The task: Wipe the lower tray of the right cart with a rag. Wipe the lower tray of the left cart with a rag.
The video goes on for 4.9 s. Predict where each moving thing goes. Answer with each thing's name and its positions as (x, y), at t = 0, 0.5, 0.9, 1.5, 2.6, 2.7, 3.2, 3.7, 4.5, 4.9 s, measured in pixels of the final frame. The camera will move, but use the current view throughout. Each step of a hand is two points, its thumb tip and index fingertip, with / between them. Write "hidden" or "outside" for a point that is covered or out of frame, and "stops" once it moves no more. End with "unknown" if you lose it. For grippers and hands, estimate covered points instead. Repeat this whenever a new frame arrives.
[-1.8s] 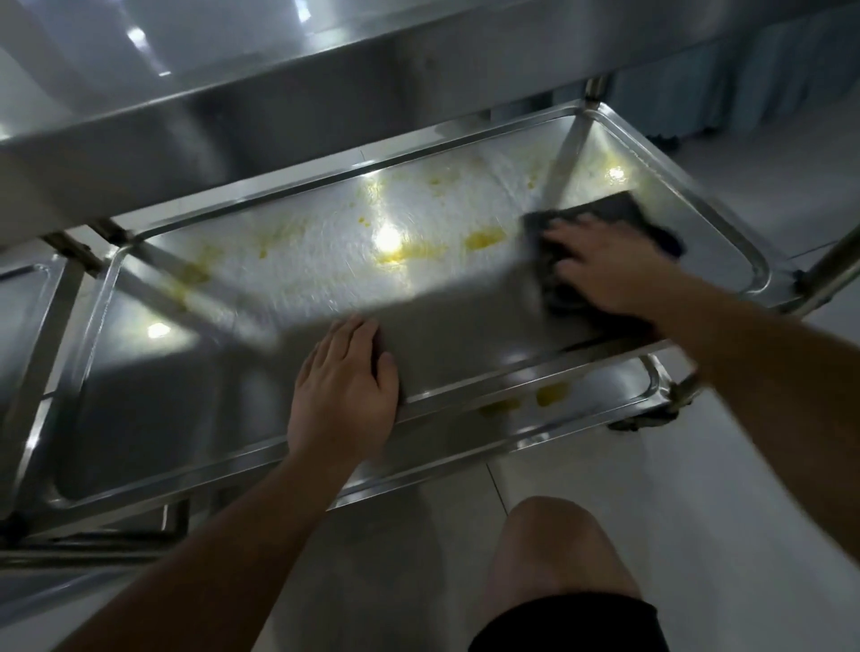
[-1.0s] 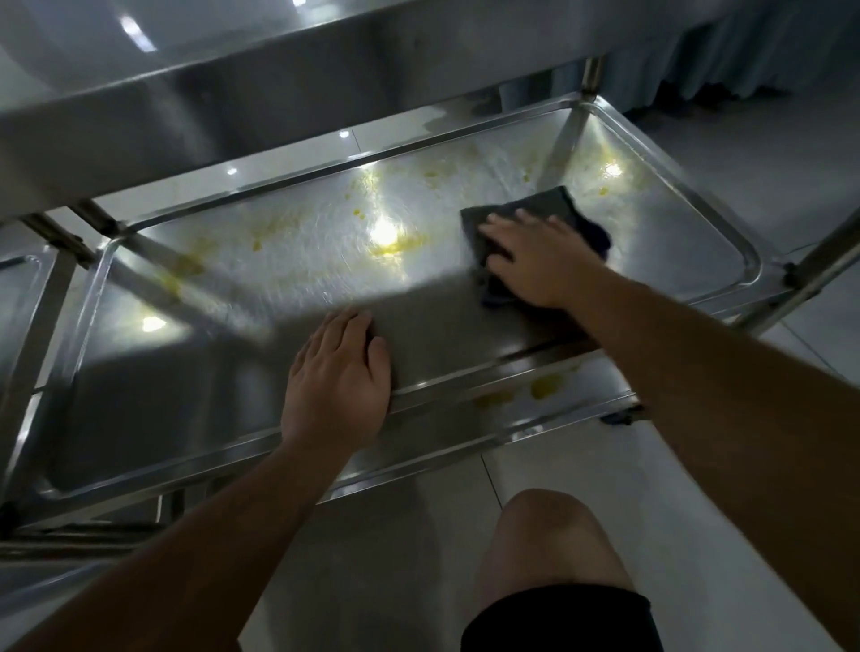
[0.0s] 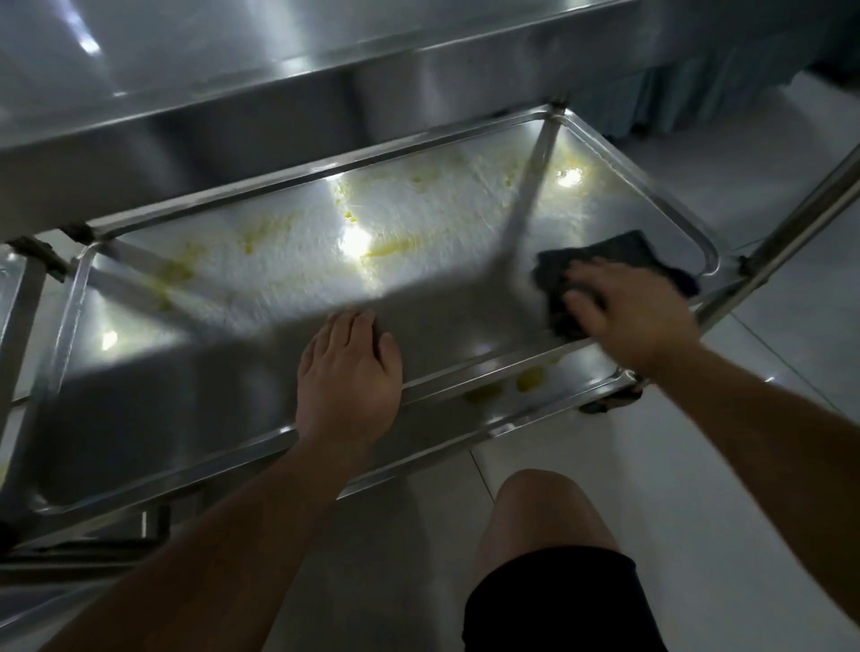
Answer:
dark grey rag: (607, 280) (553, 326) (447, 356) (483, 457) hidden hidden hidden hidden outside outside
left hand: (380, 337)/(364, 316) (380, 334)/(367, 315) (383, 341)/(369, 317) (306, 488)/(309, 442) unknown
right hand: (570, 291)/(570, 277) (528, 315)/(543, 354) (414, 324)/(443, 375) (433, 425)/(468, 429) unknown

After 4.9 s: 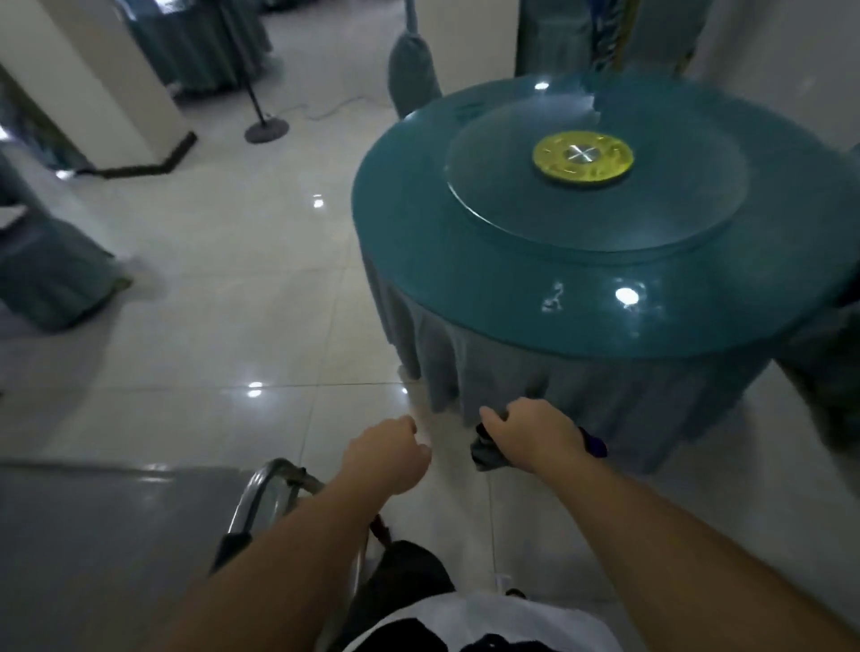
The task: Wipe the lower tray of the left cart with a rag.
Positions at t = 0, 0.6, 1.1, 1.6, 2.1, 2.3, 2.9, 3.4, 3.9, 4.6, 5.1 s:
dark grey rag: (513, 446) (394, 285) (287, 246) (161, 274) (88, 315) (69, 337) (134, 354) (230, 376) (250, 463) (305, 510) (209, 544)
left hand: (426, 442)/(410, 431) (326, 321)/(318, 320) (235, 296)/(231, 305) (137, 320)/(141, 331) (68, 363)/(76, 374) (79, 376)/(88, 386) (189, 358)/(203, 372) (278, 379)/(284, 379) (314, 457)/(333, 470) (316, 507)/(321, 508) (322, 510)/(322, 504)
right hand: (484, 406)/(511, 437) (366, 270)/(393, 284) (264, 240)/(286, 246) (132, 278)/(159, 275) (63, 327)/(88, 314) (47, 350)/(63, 340) (125, 372)/(129, 360) (224, 395)/(225, 381) (236, 487)/(250, 470) (319, 502)/(325, 515) (222, 551)/(204, 576)

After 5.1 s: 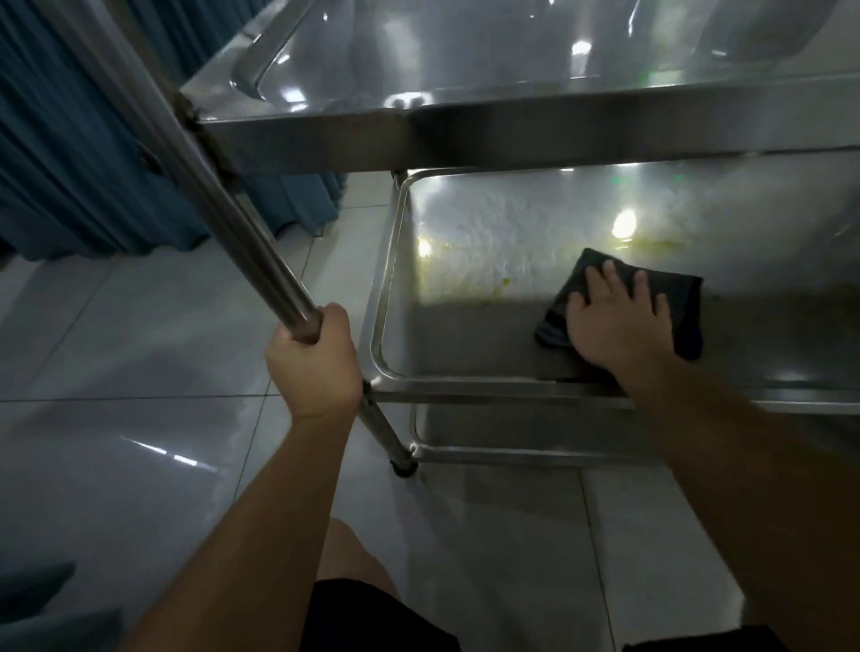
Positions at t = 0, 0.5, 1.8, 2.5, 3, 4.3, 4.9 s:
dark grey rag: (623, 309) (486, 290) (485, 230) (594, 334) (669, 336) (856, 334) outside
left hand: (332, 311)/(333, 324) (334, 314)/(340, 334) (336, 321)/(344, 336) (335, 320)/(336, 337) (352, 345)/(348, 353) (603, 339)/(569, 307) (605, 341)/(561, 305)
right hand: (579, 292)/(595, 267) (441, 289)/(444, 257) (444, 233)/(449, 205) (541, 334)/(537, 296) (613, 332)/(613, 294) (788, 316)/(782, 280) (854, 239)/outside

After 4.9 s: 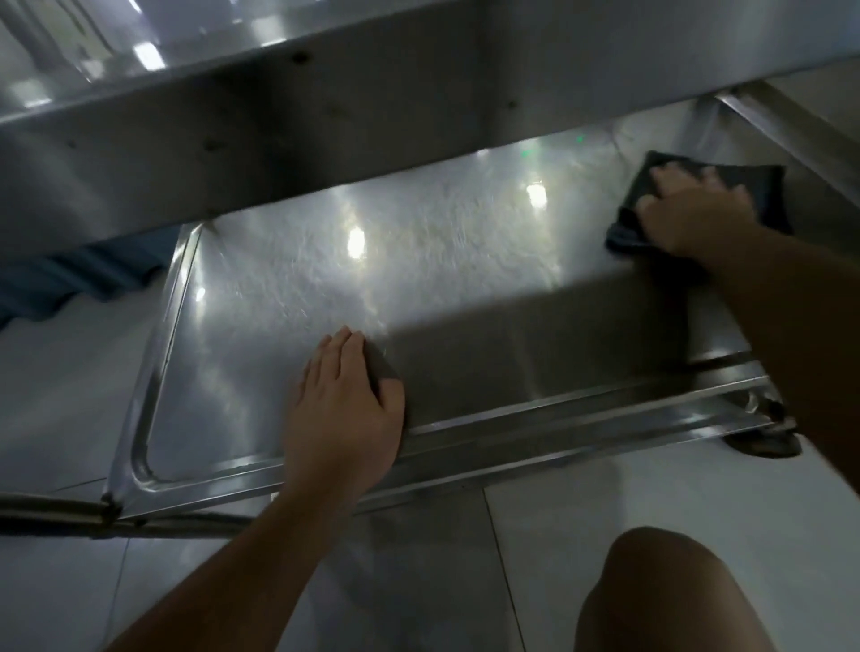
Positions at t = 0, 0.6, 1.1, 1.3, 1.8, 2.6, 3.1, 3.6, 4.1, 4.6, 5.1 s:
dark grey rag: (701, 208) (362, 268) (714, 193) (623, 260) (859, 279) (719, 197) (558, 216) (825, 215) (637, 370) (838, 333) (649, 378)
left hand: (385, 374)/(354, 334) (380, 375)/(363, 338) (387, 376)/(358, 338) (386, 378)/(363, 347) (383, 380)/(367, 351) (388, 379)/(365, 347) (384, 386)/(366, 357) (385, 369)/(380, 372) (385, 362)/(370, 361) (387, 362)/(367, 352) (387, 364)/(359, 338)
right hand: (642, 202)/(656, 174) (320, 293)/(303, 273) (658, 182)/(674, 166) (561, 260)/(565, 224) (780, 269)/(782, 230) (664, 200)/(668, 169) (516, 238)/(498, 207) (754, 208)/(769, 178) (566, 400)/(556, 336) (761, 306)/(792, 316) (582, 392)/(582, 341)

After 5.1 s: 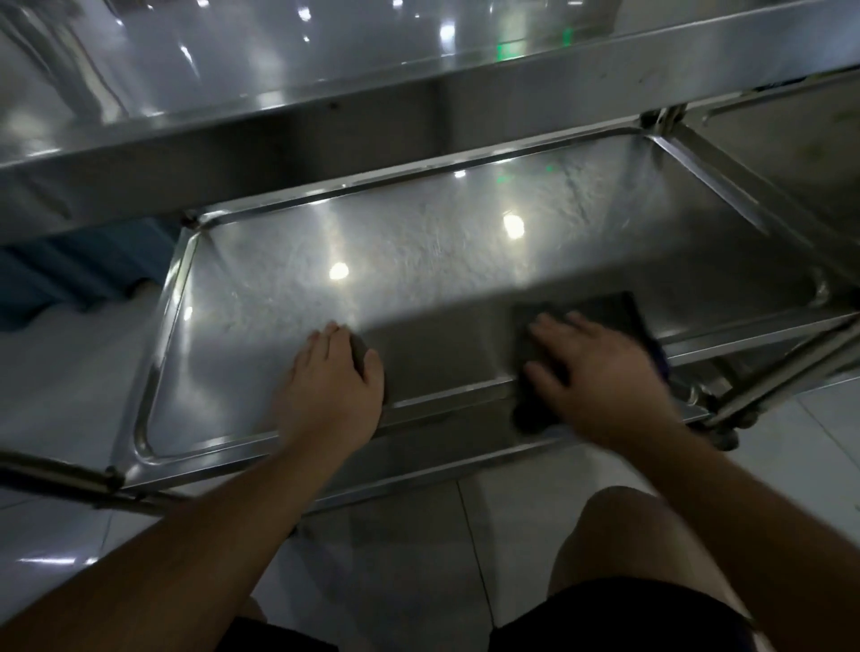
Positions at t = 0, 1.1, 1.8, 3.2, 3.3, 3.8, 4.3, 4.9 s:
dark grey rag: (587, 358) (414, 318) (412, 320) (356, 493) (347, 476) (306, 450) (364, 459) (285, 445)
left hand: (369, 349)/(344, 331) (255, 440)/(253, 414) (170, 505)/(165, 484) (229, 516)/(230, 500) (232, 513)/(230, 499) (232, 491)/(231, 504) (234, 495)/(230, 503) (230, 498)/(227, 506)
right hand: (533, 369)/(535, 331) (366, 314)/(361, 283) (364, 316)/(363, 286) (307, 484)/(314, 473) (299, 460)/(318, 453) (295, 415)/(298, 417) (326, 470)/(331, 437) (245, 468)/(243, 435)

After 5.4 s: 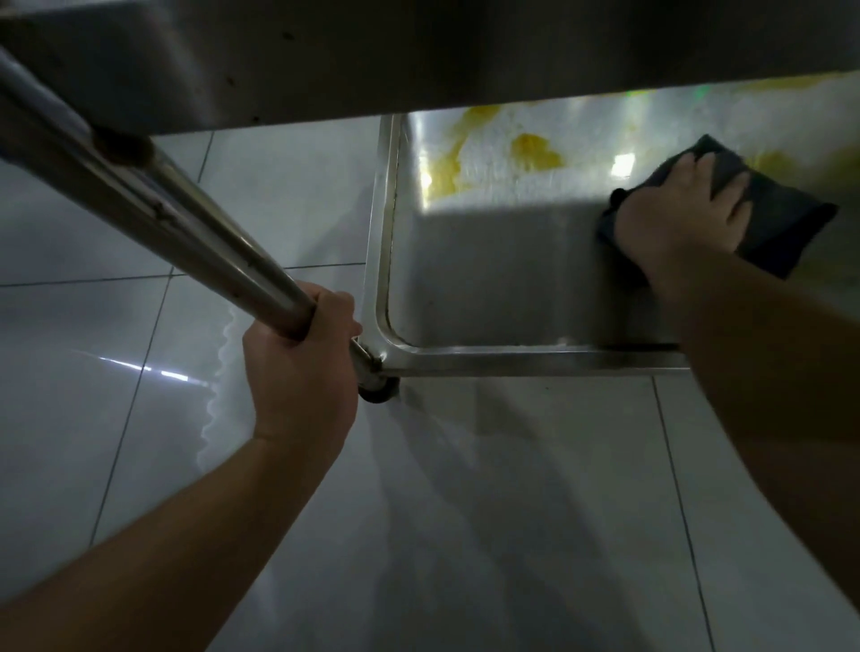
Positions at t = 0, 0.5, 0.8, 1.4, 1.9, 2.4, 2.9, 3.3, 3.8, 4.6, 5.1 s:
dark grey rag: (719, 215) (442, 260) (527, 259) (519, 305) (700, 300) (697, 297) (704, 297) outside outside outside (733, 210)
left hand: (344, 304)/(342, 316) (345, 306)/(340, 311) (343, 306)/(340, 314) (342, 309)/(341, 316) (368, 330)/(332, 311) (527, 434)/(517, 429) (581, 303)/(579, 309) (622, 305)/(607, 262) (627, 301)/(598, 252) (639, 299)/(597, 255) (642, 296)/(596, 255)
right hand: (646, 194)/(688, 161) (387, 266)/(382, 219) (470, 268)/(460, 219) (461, 348)/(440, 298) (659, 337)/(615, 284) (646, 327)/(606, 282) (657, 330)/(613, 281) (814, 319)/(760, 269) outside outside (676, 228)/(665, 181)

